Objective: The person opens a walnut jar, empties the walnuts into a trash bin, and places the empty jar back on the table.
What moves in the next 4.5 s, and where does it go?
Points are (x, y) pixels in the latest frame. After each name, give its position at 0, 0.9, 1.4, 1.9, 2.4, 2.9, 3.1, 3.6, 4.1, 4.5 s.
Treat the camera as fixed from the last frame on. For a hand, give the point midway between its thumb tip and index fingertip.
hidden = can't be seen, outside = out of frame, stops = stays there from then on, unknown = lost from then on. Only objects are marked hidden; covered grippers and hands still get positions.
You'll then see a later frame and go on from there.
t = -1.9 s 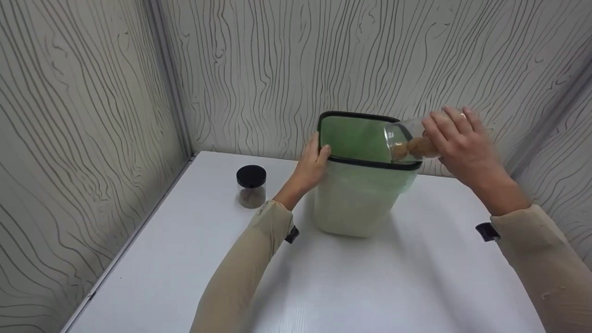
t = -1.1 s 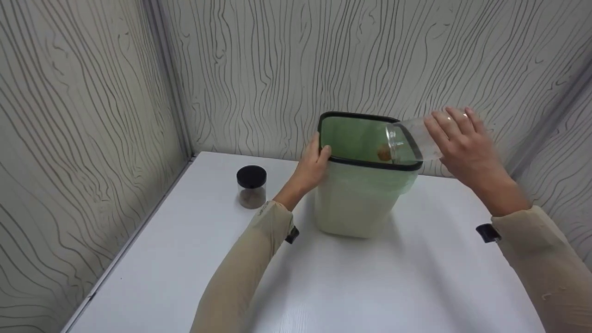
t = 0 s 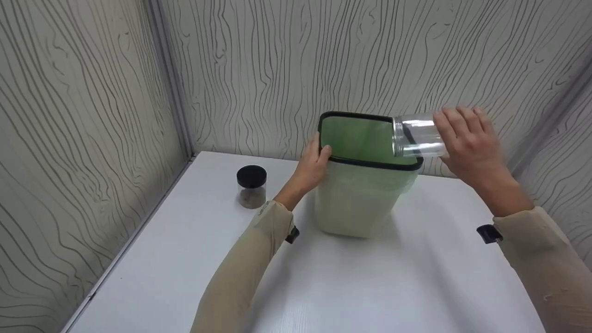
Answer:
large clear jar with silver rim: (429, 135) (436, 139) (450, 142) (462, 150) (465, 175) (457, 196) (451, 206) (446, 217) (437, 224) (434, 222)
right hand: (447, 138) (454, 153) (463, 160) (468, 171) (468, 189) (462, 208) (456, 217) (452, 229) (443, 236) (440, 234)

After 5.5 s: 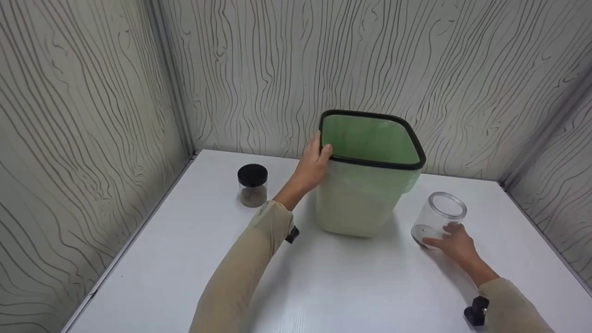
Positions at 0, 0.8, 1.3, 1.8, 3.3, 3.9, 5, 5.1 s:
left hand: (331, 145) (331, 144) (319, 157) (306, 196) (257, 188) (258, 190) stops
right hand: (444, 239) (446, 240) (447, 248) (441, 260) (390, 275) (389, 276) (383, 277) (383, 277)

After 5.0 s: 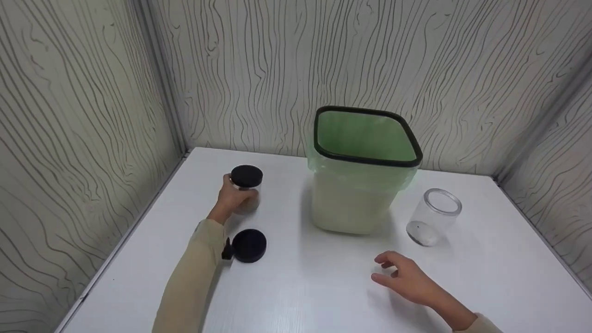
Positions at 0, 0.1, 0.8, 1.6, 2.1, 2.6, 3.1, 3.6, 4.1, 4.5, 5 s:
small clear jar of walnuts: (246, 194) (246, 195) (271, 207) (308, 226) (325, 234) (331, 238) (332, 238) (339, 235) (342, 238) (342, 240) (341, 246)
black round jar lid: (246, 176) (247, 177) (275, 190) (316, 211) (335, 221) (343, 226) (346, 227) (355, 224) (358, 226) (359, 228) (359, 235)
left hand: (253, 191) (253, 191) (283, 207) (320, 226) (335, 236) (341, 243) (343, 250) (348, 247) (354, 252) (355, 255) (355, 259)
right hand: (379, 275) (379, 275) (374, 261) (366, 239) (360, 233) (356, 240) (356, 240) (358, 231) (358, 230) (356, 234) (355, 241)

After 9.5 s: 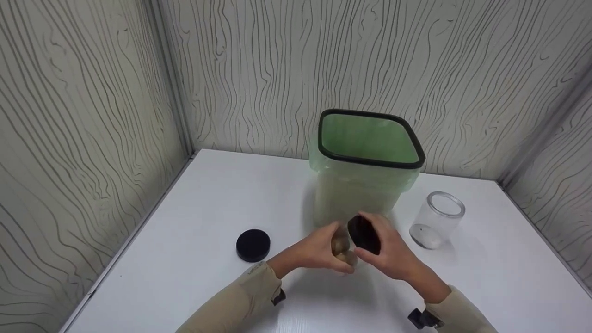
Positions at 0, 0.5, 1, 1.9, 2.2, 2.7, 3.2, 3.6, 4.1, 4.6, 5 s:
small clear jar of walnuts: (344, 245) (344, 248) (343, 245) (344, 248) (344, 251) (344, 252) (342, 252) (337, 246) (327, 234) (318, 231) (316, 231)
black round jar lid: (364, 235) (365, 238) (363, 235) (365, 239) (366, 240) (366, 244) (368, 242) (373, 238) (381, 236) (387, 237) (390, 240)
left hand: (359, 259) (360, 260) (358, 258) (357, 261) (357, 263) (357, 264) (351, 262) (344, 257) (333, 244) (325, 240) (324, 239)
right hand: (362, 238) (362, 243) (362, 240) (364, 242) (363, 245) (363, 248) (366, 245) (372, 242) (380, 241) (386, 242) (390, 245)

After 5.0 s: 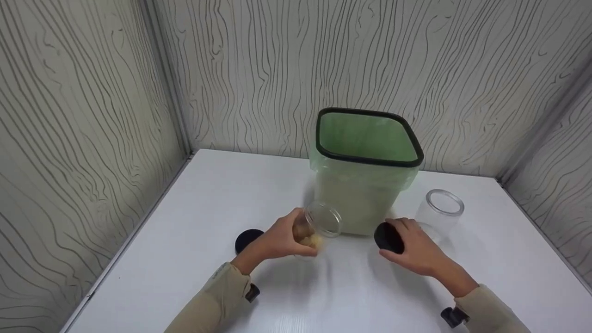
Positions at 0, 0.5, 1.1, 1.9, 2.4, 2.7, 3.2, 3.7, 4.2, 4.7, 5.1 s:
small clear jar of walnuts: (314, 230) (313, 229) (317, 229) (317, 228) (318, 226) (318, 225) (317, 223) (313, 219) (313, 213) (312, 210) (309, 208)
black round jar lid: (389, 239) (389, 245) (387, 253) stops
left hand: (323, 238) (322, 237) (323, 238) (324, 237) (326, 235) (326, 235) (325, 232) (323, 228) (321, 224) (320, 221) (318, 218)
right hand: (389, 244) (389, 251) (386, 259) (386, 260) (386, 261) (385, 260) (396, 236) (414, 206) (428, 181) (425, 162) (419, 155)

